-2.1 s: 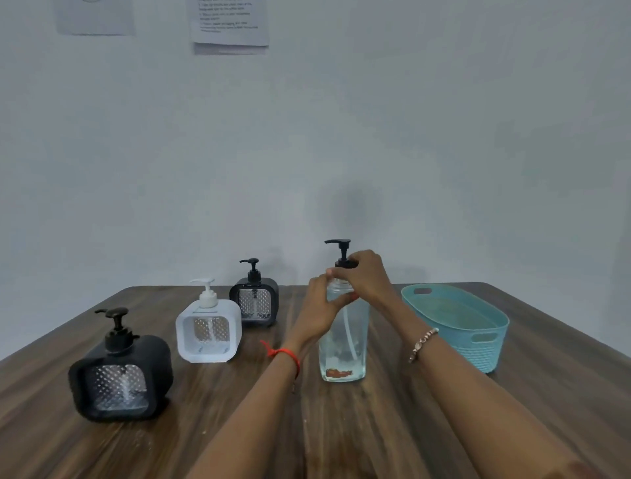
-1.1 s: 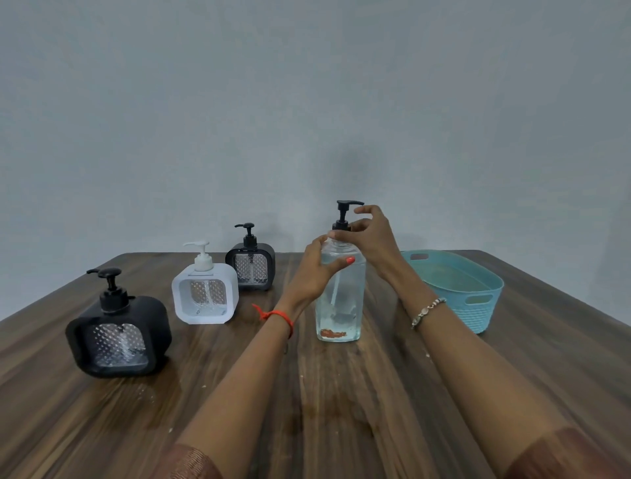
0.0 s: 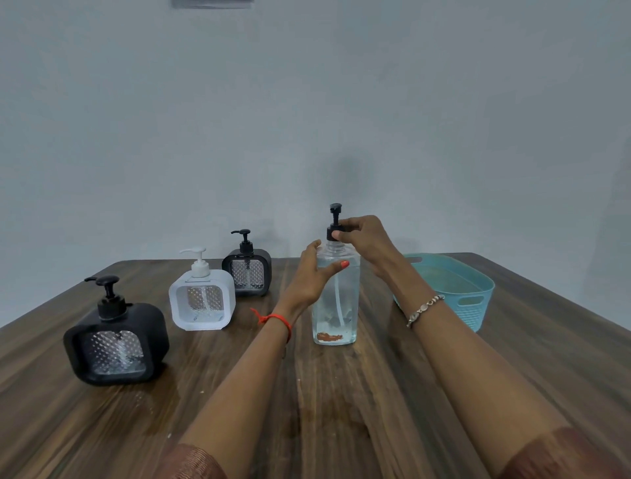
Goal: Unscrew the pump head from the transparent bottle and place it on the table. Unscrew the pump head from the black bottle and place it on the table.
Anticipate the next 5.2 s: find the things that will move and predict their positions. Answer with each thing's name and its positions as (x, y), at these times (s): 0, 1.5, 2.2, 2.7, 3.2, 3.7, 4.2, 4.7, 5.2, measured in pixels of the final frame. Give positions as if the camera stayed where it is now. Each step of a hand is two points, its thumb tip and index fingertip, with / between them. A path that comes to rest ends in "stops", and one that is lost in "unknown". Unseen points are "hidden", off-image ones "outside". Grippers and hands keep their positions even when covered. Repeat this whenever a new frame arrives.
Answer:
black pump head with long tube: (335, 229) (367, 160) (401, 138) (459, 166) (396, 367) (359, 375) stops
black square bottle: (116, 344) (116, 344) (116, 344) (116, 344) (116, 344) (116, 344) (116, 344) (127, 351) (221, 343)
black pump head with short tube: (111, 303) (111, 303) (111, 303) (111, 303) (111, 303) (111, 303) (111, 303) (121, 300) (219, 290)
left hand: (348, 259)/(322, 239) (344, 262)/(324, 248) (345, 266)/(327, 248) (340, 279)/(333, 262) (311, 317)/(292, 296) (272, 314)/(265, 301) (129, 316)/(77, 291) (135, 335)/(125, 313) (223, 330)/(225, 297)
right hand: (334, 234)/(334, 226) (353, 163)/(358, 158) (379, 141)/(387, 140) (430, 176)/(448, 158) (410, 370)/(373, 345) (382, 334)/(352, 318) (134, 303)/(155, 279) (99, 314)/(121, 313) (220, 301)/(207, 288)

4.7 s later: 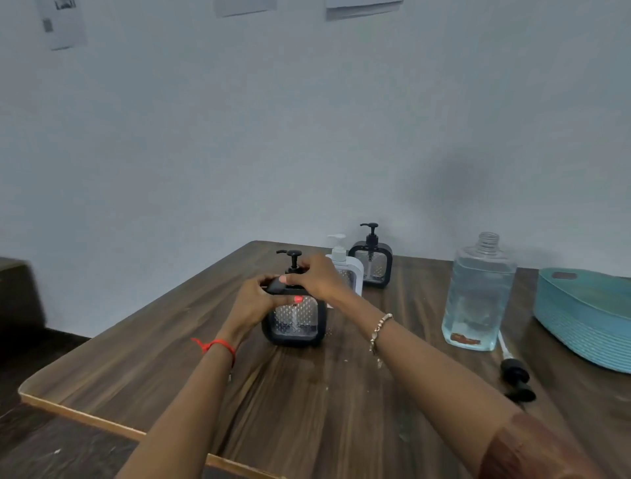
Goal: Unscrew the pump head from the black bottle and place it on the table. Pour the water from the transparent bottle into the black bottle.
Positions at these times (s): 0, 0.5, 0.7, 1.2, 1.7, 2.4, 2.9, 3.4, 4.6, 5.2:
tall transparent bottle: (478, 297) (478, 297) (478, 297) (478, 297) (478, 297) (478, 297) (478, 297) (480, 297) (498, 275) (500, 275)
black square bottle: (295, 313) (377, 322) (400, 326) (393, 315) (394, 314) (364, 307) (389, 291) (416, 283) (417, 271) (418, 274)
black pump head with short tube: (294, 271) (382, 274) (401, 273) (403, 271) (408, 265) (436, 328) (475, 359) stops
left hand: (299, 302)/(290, 282) (382, 311)/(378, 282) (403, 311)/(397, 279) (405, 303)/(388, 279) (404, 301)/(385, 277) (373, 289)/(355, 272) (387, 279)/(377, 261) (415, 270)/(400, 250) (431, 270)/(402, 243) (439, 271)/(407, 248)
right hand: (279, 279)/(296, 281) (378, 284)/(366, 271) (400, 285)/(381, 262) (409, 275)/(402, 260) (385, 277)/(396, 273) (425, 332)/(418, 318) (485, 294)/(508, 269) (459, 292)/(470, 276) (469, 285)/(482, 240) (474, 288)/(480, 241)

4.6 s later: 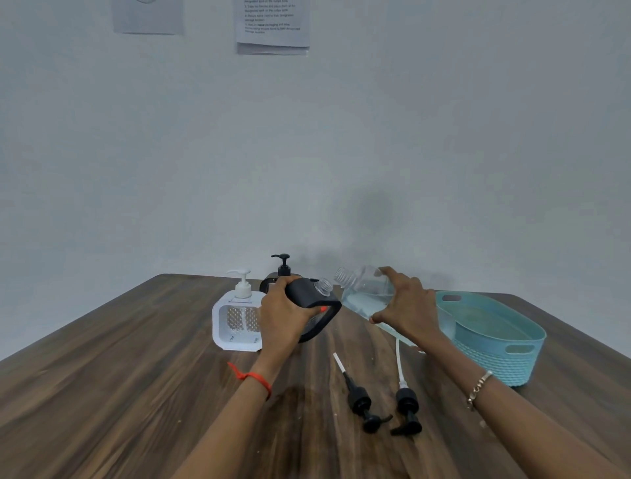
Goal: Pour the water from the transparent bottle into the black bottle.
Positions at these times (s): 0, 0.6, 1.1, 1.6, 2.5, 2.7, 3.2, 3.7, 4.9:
tall transparent bottle: (386, 306) (388, 307) (388, 306) (394, 307) (403, 313) (405, 314) (410, 315) (409, 315) (402, 322)
black square bottle: (314, 307) (314, 310) (316, 314) (320, 317) (324, 324) (326, 325) (329, 328) (328, 330) (324, 335)
left hand: (328, 304)/(301, 278) (335, 305)/(306, 282) (337, 308)/(308, 285) (338, 313)/(309, 287) (338, 317)/(312, 291) (340, 317)/(312, 291) (342, 319)/(312, 292) (341, 321)/(310, 296) (335, 318)/(302, 298)
right hand: (364, 317)/(375, 271) (369, 320)/(374, 272) (374, 320)/(375, 272) (380, 320)/(378, 271) (386, 323)/(383, 273) (390, 325)/(385, 274) (392, 325)/(387, 274) (391, 326)/(385, 275) (378, 324)/(382, 276)

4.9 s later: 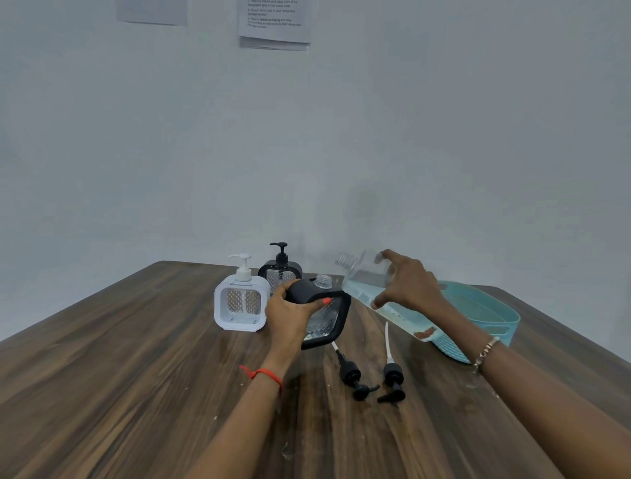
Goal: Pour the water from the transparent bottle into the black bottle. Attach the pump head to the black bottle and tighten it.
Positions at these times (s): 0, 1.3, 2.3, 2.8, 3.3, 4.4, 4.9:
tall transparent bottle: (389, 296) (371, 320) stops
black square bottle: (319, 314) (298, 313) (298, 308) (313, 318) (319, 319) (309, 317) (311, 322)
black pump head with short tube: (349, 371) (349, 371) (365, 229) (339, 247) (325, 269) (309, 271) (315, 275)
left hand: (330, 299)/(300, 281) (305, 298)/(282, 281) (304, 295)/(280, 274) (318, 304)/(295, 277) (323, 303)/(304, 277) (307, 301)/(295, 278) (313, 308)/(299, 283)
right hand: (369, 304)/(374, 261) (362, 335)/(375, 320) (370, 240)/(362, 225) (333, 255)/(332, 236) (303, 268)/(328, 272) (312, 279)/(312, 257) (299, 281)/(307, 282)

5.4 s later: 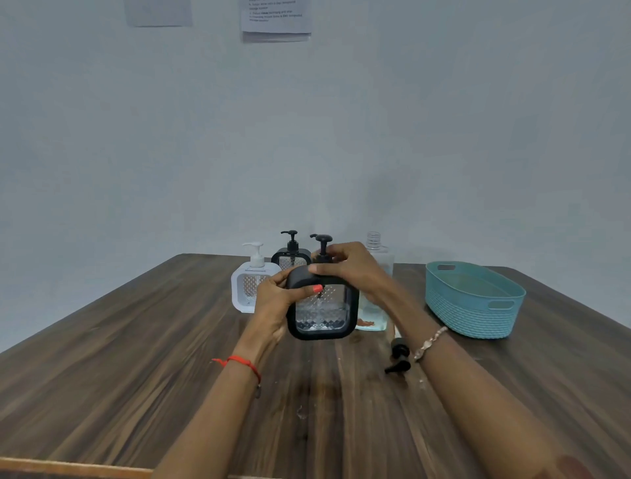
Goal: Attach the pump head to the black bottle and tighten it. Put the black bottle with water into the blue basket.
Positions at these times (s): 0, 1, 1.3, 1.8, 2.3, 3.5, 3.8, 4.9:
black square bottle: (322, 304) (319, 310) (337, 304) (461, 263) (501, 264) (483, 290) stops
black pump head with short tube: (322, 258) (326, 264) (335, 260) (458, 220) (505, 230) (488, 276) stops
white square bottle: (249, 287) (249, 287) (249, 287) (249, 287) (249, 287) (249, 287) (249, 287) (262, 289)
left hand: (321, 293)/(310, 269) (326, 297)/(312, 277) (339, 290)/(323, 267) (446, 254)/(442, 239) (490, 254)/(478, 240) (489, 297)/(463, 277) (487, 298)/(456, 272) (266, 269)/(247, 255)
right hand: (309, 270)/(312, 261) (312, 265)/(321, 261) (338, 284)/(352, 254) (476, 258)/(479, 229) (519, 260)/(520, 237) (499, 285)/(500, 298) (500, 281)/(491, 287) (277, 278)/(289, 260)

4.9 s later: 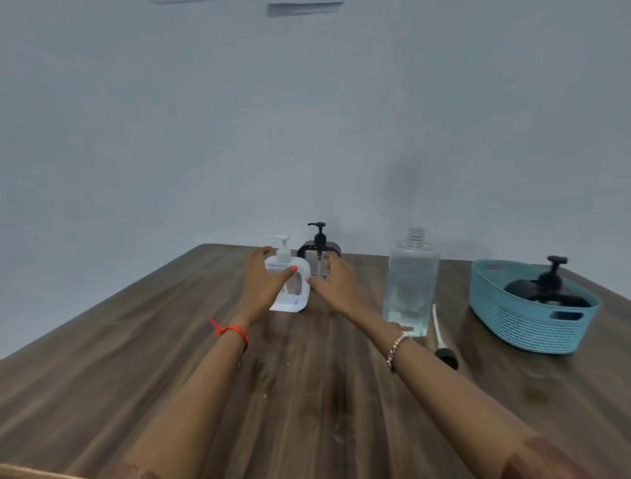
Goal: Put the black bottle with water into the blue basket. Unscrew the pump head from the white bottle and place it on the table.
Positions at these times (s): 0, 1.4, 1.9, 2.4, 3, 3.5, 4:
white square bottle: (288, 284) (340, 293) (338, 292) (333, 294) (338, 295) (330, 302) (308, 300)
white pump head: (283, 252) (344, 248) (347, 246) (341, 247) (342, 248) (358, 234) (363, 323)
left hand: (295, 266)/(274, 250) (343, 296)/(338, 271) (344, 290)/(339, 267) (340, 292)/(331, 269) (344, 296)/(339, 273) (337, 304)/(332, 278) (315, 293)/(304, 276)
right hand: (307, 276)/(320, 256) (337, 256)/(341, 254) (338, 259)/(344, 247) (325, 260)/(341, 259) (344, 261)/(348, 240) (355, 243)/(354, 235) (357, 329)/(353, 315)

